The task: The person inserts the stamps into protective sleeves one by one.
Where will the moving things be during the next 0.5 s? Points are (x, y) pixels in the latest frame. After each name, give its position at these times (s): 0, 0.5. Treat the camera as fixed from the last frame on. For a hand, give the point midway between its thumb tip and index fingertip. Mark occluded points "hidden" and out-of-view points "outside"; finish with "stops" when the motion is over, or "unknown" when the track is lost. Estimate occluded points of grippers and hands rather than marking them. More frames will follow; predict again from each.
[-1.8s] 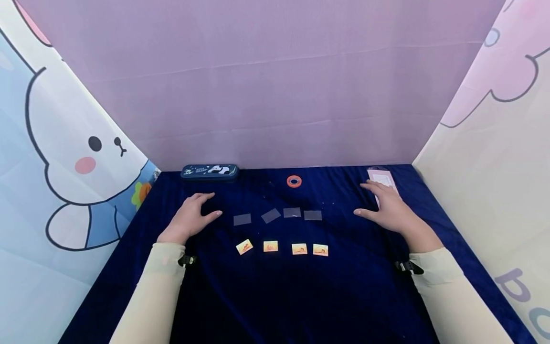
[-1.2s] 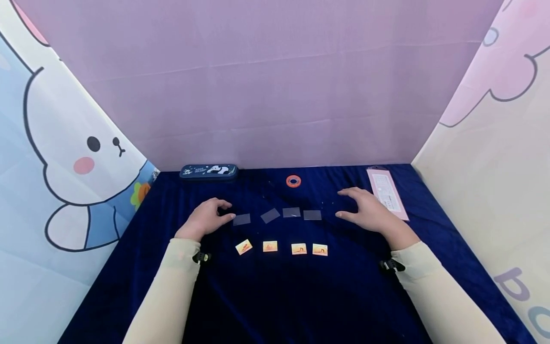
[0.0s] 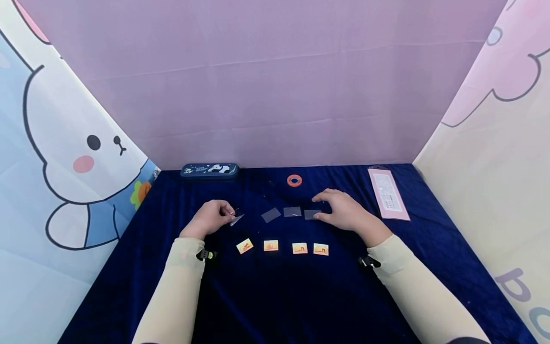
clear plastic stamp sleeve: (236, 219) (224, 194)
left hand: (231, 217) (216, 194)
right hand: (312, 209) (293, 216)

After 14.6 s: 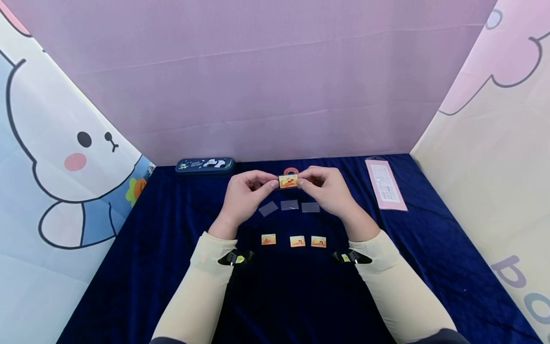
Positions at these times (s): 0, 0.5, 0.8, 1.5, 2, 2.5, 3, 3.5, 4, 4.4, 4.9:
clear plastic stamp sleeve: (284, 182) (285, 182) (285, 182) (284, 182) (262, 170) (243, 172) (238, 193) (234, 203) (232, 207) stops
yellow-orange postage stamp: (288, 182) (286, 181) (286, 182) (285, 182) (262, 170) (243, 171) (239, 192) (234, 203) (232, 208) stops
left hand: (275, 182) (275, 181) (276, 182) (275, 183) (251, 172) (232, 173) (229, 190) (226, 200) (222, 206) stops
right hand: (295, 181) (294, 182) (295, 182) (295, 181) (295, 182) (292, 190) (281, 206) (276, 221) (273, 232) (270, 236) (269, 240)

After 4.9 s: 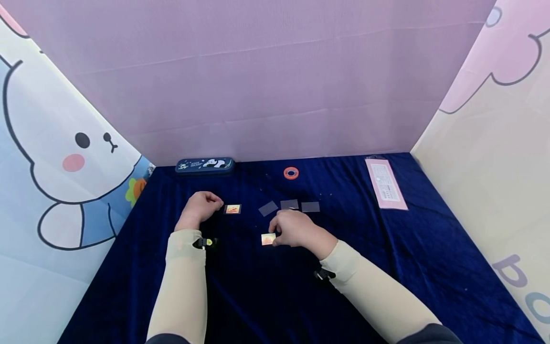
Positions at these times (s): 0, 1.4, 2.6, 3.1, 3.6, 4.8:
clear plastic stamp sleeve: (268, 208) (268, 208) (267, 207) (267, 197) (267, 183) (278, 183)
yellow-orange postage stamp: (268, 239) (290, 205) (335, 167) (336, 165) (333, 164) (303, 177)
left hand: (219, 204) (251, 196) (265, 210) (265, 202) (261, 184) (271, 185)
right hand: (269, 240) (293, 204) (338, 166) (341, 164) (338, 163) (309, 176)

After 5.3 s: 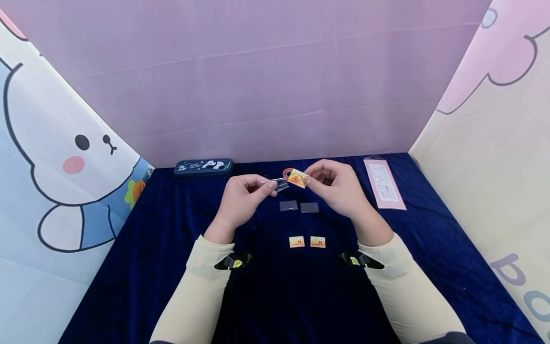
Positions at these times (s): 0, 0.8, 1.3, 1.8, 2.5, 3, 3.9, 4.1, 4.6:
yellow-orange postage stamp: (297, 179) (296, 181) (295, 181) (294, 182) (296, 181) (296, 181) (294, 188) stops
right hand: (305, 178) (301, 180) (300, 180) (298, 182) (299, 182) (300, 181) (296, 188) stops

